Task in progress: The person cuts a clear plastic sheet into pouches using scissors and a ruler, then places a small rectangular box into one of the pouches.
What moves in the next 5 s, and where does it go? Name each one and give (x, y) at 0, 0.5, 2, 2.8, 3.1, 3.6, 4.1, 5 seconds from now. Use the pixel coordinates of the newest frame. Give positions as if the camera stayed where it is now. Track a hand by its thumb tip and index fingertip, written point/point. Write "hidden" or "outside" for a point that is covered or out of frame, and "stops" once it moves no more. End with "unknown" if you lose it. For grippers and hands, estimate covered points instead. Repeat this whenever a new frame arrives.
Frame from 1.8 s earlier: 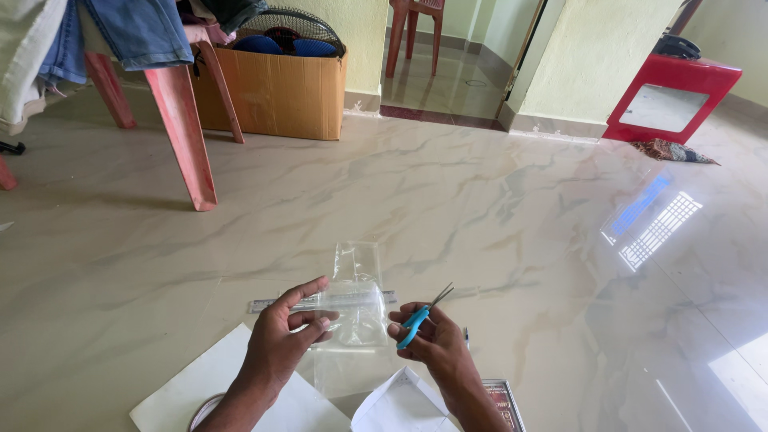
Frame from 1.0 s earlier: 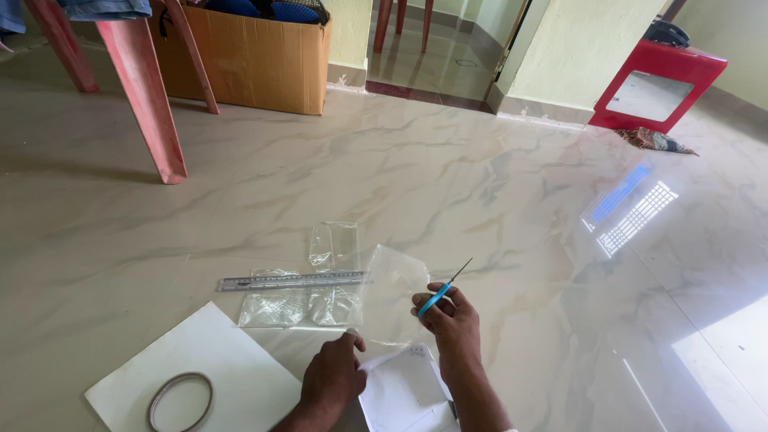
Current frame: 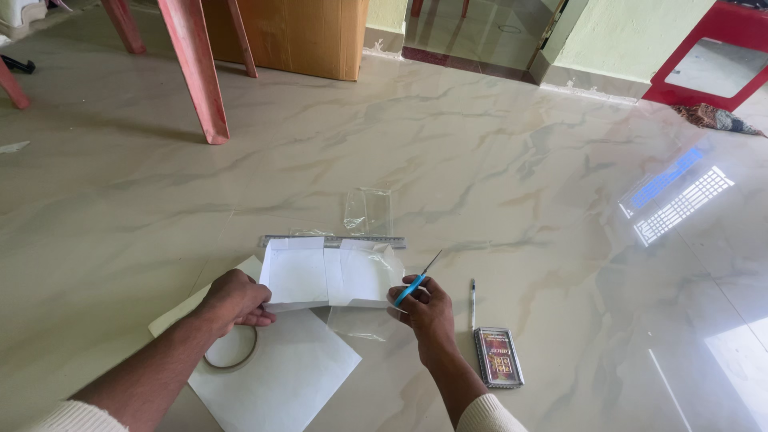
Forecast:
blue-handled scissors: (416, 282) (408, 285) (437, 250) (426, 257) (405, 278) (386, 288) (387, 287) (381, 293)
clear plastic pouch: (366, 288) (360, 297) (372, 249) (342, 204) (345, 212) (343, 211) (345, 213) (338, 209)
roll of tape: (229, 343) (232, 352) hidden (303, 272) stops
left hand: (267, 296)/(265, 299) (220, 331)/(215, 318) (360, 281)/(373, 219) (341, 234)/(355, 203) (342, 238)/(348, 204) (339, 237)/(349, 196) (345, 238)/(351, 197) (345, 241)/(332, 164)
right hand: (394, 293)/(403, 281) (386, 297)/(396, 287) (407, 262)/(418, 247) (416, 262)/(402, 260) (393, 287)/(385, 284) (378, 301)/(369, 302) (374, 297)/(369, 301) (370, 306)/(366, 310)

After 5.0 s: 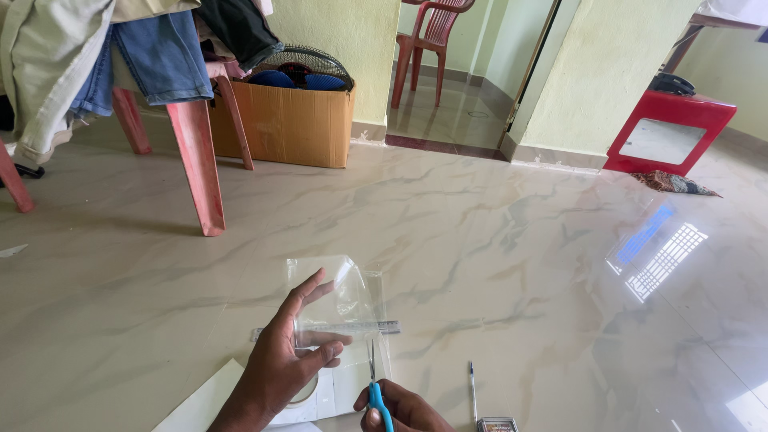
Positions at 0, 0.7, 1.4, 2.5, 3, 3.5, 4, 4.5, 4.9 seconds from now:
blue-handled scissors: (376, 390) (375, 389) (375, 387) (374, 389) (389, 380) (416, 390) (423, 407) (415, 407) (419, 416)
clear plastic pouch: (330, 310) (333, 311) (333, 309) (332, 309) (330, 312) (330, 342) (342, 379) (337, 375) (343, 373)
left hand: (337, 342)/(323, 265) (341, 345)/(318, 261) (341, 344)/(321, 263) (335, 342)/(327, 272) (328, 343)/(326, 282) (337, 365)/(334, 332) (342, 380)/(348, 370) (334, 379)/(341, 360) (341, 381)/(304, 332)
right hand: (366, 407)/(361, 410) (366, 404)/(361, 409) (369, 402)/(363, 409) (364, 410)/(361, 403) (377, 396)/(383, 386) (416, 408)/(427, 405) (422, 421)/(434, 416) (433, 417)/(425, 418) (484, 425)/(499, 395)

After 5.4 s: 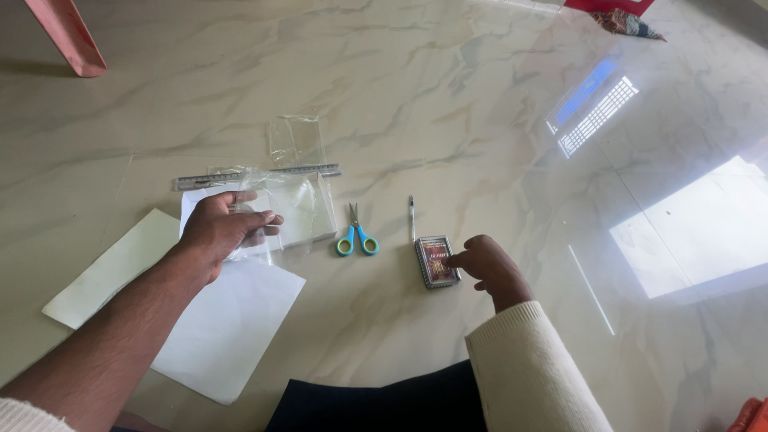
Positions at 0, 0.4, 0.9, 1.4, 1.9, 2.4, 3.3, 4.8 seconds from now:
clear plastic pouch: (256, 216) (259, 216) (265, 217) (257, 214) (266, 207) (283, 215) (280, 206) (284, 198)
small rectangular playing-card box: (437, 260) (440, 264) (437, 259) (427, 219) (400, 150) (381, 145) (375, 178) (352, 225)
left hand: (268, 216)/(255, 199) (256, 218)/(251, 207) (255, 218)/(252, 207) (247, 206)/(253, 203) (253, 197)/(263, 207) (260, 195)/(273, 212) (260, 185)/(270, 204) (262, 179)/(279, 201)
right hand: (443, 261)/(469, 251) (431, 271)/(449, 265) (427, 273)/(442, 269) (431, 226)/(429, 228) (415, 180)/(406, 177) (394, 179)/(388, 177) (390, 199)/(382, 172) (317, 231)/(326, 224)

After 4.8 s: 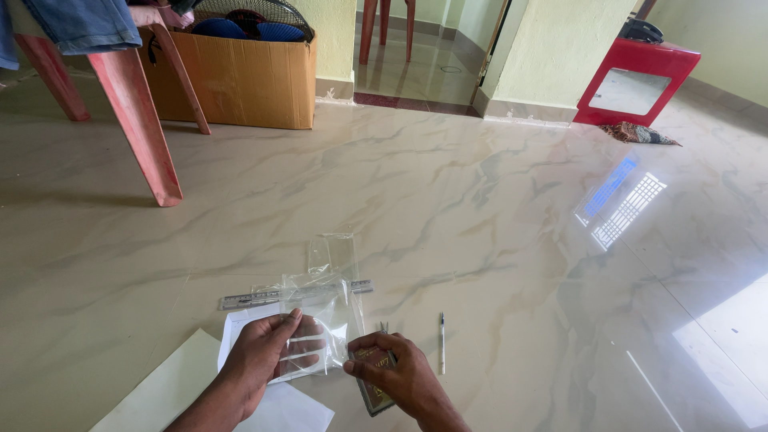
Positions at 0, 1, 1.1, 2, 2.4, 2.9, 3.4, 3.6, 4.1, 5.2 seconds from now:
clear plastic pouch: (316, 329) (320, 331) (320, 331) (329, 340) (333, 339) (331, 348) (334, 336) (334, 336) (331, 333) (320, 344)
small rectangular playing-card box: (377, 378) (376, 371) (377, 373) (370, 373) (367, 372) (380, 369) (386, 369) (396, 365) (398, 350) (363, 331)
left hand: (297, 310)/(311, 329) (304, 316)/(311, 336) (302, 316)/(310, 334) (343, 343)/(335, 341) (330, 341)/(324, 318) (313, 338)/(326, 324) (301, 324)/(293, 291) (289, 320)/(287, 301) (318, 324)/(322, 293) (317, 332)/(319, 320)
right hand: (346, 364)/(354, 353) (363, 341)/(356, 338) (363, 338)/(357, 339) (343, 357)/(350, 359) (342, 361)/(349, 360) (367, 347)/(370, 350) (374, 343)/(373, 350) (383, 339)/(380, 346) (382, 344)/(386, 333) (368, 331)/(369, 328)

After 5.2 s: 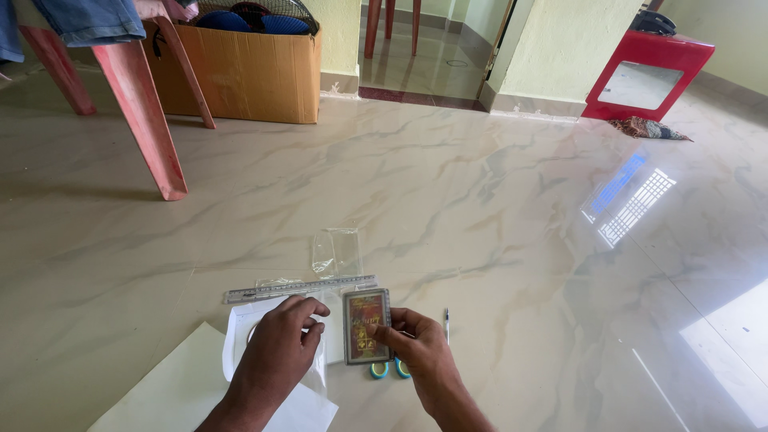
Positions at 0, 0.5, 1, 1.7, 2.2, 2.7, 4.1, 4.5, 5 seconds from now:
clear plastic pouch: (324, 340) (338, 342) (348, 338) (342, 331) (333, 328) (338, 325) (344, 336) (346, 342) (355, 368)
small rectangular playing-card box: (367, 326) (364, 343) (364, 346) (347, 336) (336, 323) (335, 313) (341, 338) (340, 353) (350, 370)
left hand: (321, 327)/(323, 316) (344, 323)/(343, 300) (356, 328)/(359, 291) (332, 320)/(327, 306) (321, 308)/(323, 308) (331, 315)/(329, 303) (351, 346)/(335, 316) (352, 350)/(343, 321) (355, 339)/(368, 352)
right hand: (373, 327)/(373, 323) (372, 331)/(362, 331) (379, 328)/(363, 332) (373, 336)/(363, 322) (360, 348)/(354, 323) (351, 341)/(363, 333) (376, 322)/(380, 319) (388, 310)/(373, 306) (395, 328)/(386, 320)

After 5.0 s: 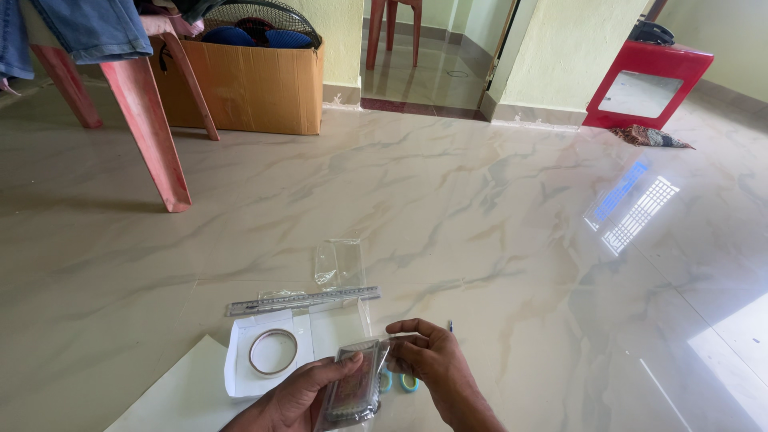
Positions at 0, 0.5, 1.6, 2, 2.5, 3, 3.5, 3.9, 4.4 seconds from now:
clear plastic pouch: (358, 382) (361, 359) (365, 361) (365, 358) (345, 337) (352, 341) (352, 338) (346, 338) (338, 351)
small rectangular playing-card box: (353, 384) (351, 354) (354, 358) (356, 358) (337, 334) (343, 334) (346, 334) (337, 334) (335, 352)
left hand: (357, 352)/(370, 365) (338, 332)/(354, 340) (372, 370)/(361, 343) (375, 394)/(359, 341) (362, 357)/(293, 295) (357, 359)/(354, 316) (359, 366)/(358, 316) (348, 365)/(349, 317) (346, 380)/(348, 339)
right hand: (397, 341)/(388, 332) (389, 362)/(387, 327) (382, 340)/(372, 354) (379, 337)/(387, 354) (375, 348)/(377, 334) (384, 333)/(390, 303) (393, 339)/(379, 326) (385, 349)/(376, 327) (379, 358)/(373, 326)

